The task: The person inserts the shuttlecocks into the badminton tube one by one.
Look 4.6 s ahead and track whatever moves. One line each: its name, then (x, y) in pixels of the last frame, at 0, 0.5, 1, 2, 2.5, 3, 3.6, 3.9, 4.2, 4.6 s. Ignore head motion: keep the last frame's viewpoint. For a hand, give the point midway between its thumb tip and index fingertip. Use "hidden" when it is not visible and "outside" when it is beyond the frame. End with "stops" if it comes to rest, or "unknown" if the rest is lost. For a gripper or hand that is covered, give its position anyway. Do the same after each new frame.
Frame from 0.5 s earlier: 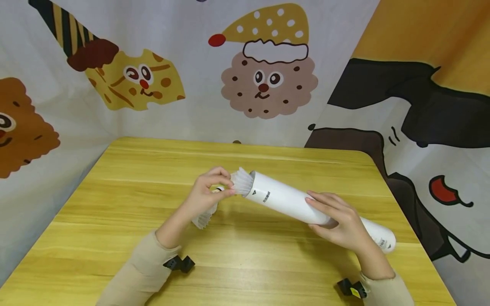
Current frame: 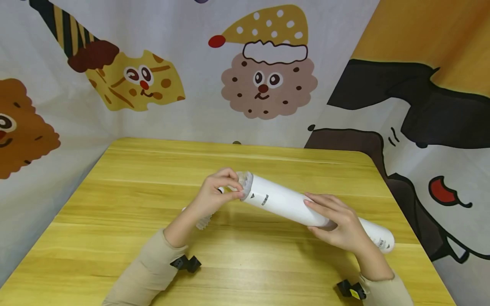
left hand: (244, 195) (248, 198) (248, 199) (214, 181) (202, 192) (203, 196) (203, 189) (204, 185) (208, 181) (213, 176)

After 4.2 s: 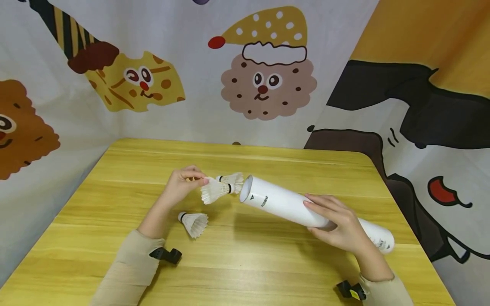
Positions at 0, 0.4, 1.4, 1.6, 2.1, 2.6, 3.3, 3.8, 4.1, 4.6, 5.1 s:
white shuttlecock: (215, 190) (221, 186) (234, 197) (234, 199) (235, 202) hidden hidden hidden hidden hidden hidden
left hand: (208, 182) (213, 176) (235, 188) (237, 189) (241, 194) (240, 202) (234, 189) (214, 197) (208, 206) (202, 217) (199, 220)

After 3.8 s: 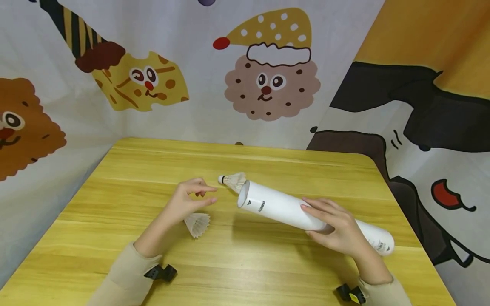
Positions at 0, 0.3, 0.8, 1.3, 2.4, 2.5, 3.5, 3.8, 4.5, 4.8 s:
white shuttlecock: (197, 224) (197, 224) (197, 224) (196, 222) (200, 209) (202, 207) (233, 192) (243, 197) hidden hidden
left hand: (217, 196) (211, 205) (205, 216) (202, 219) (197, 200) (198, 198) (227, 183) (243, 190) (251, 193) (252, 191)

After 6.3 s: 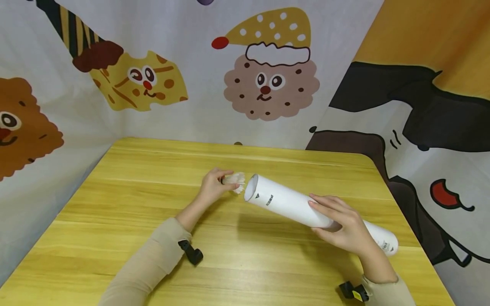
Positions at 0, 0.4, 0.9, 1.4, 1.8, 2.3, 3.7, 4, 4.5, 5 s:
white shuttlecock: (234, 182) (233, 183) (225, 182) (217, 178) (222, 176) (226, 178) (247, 193) (247, 195) hidden hidden
left hand: (237, 179) (233, 181) (226, 176) (214, 168) (217, 164) (224, 162) (249, 187) (251, 189) (251, 188) (238, 175)

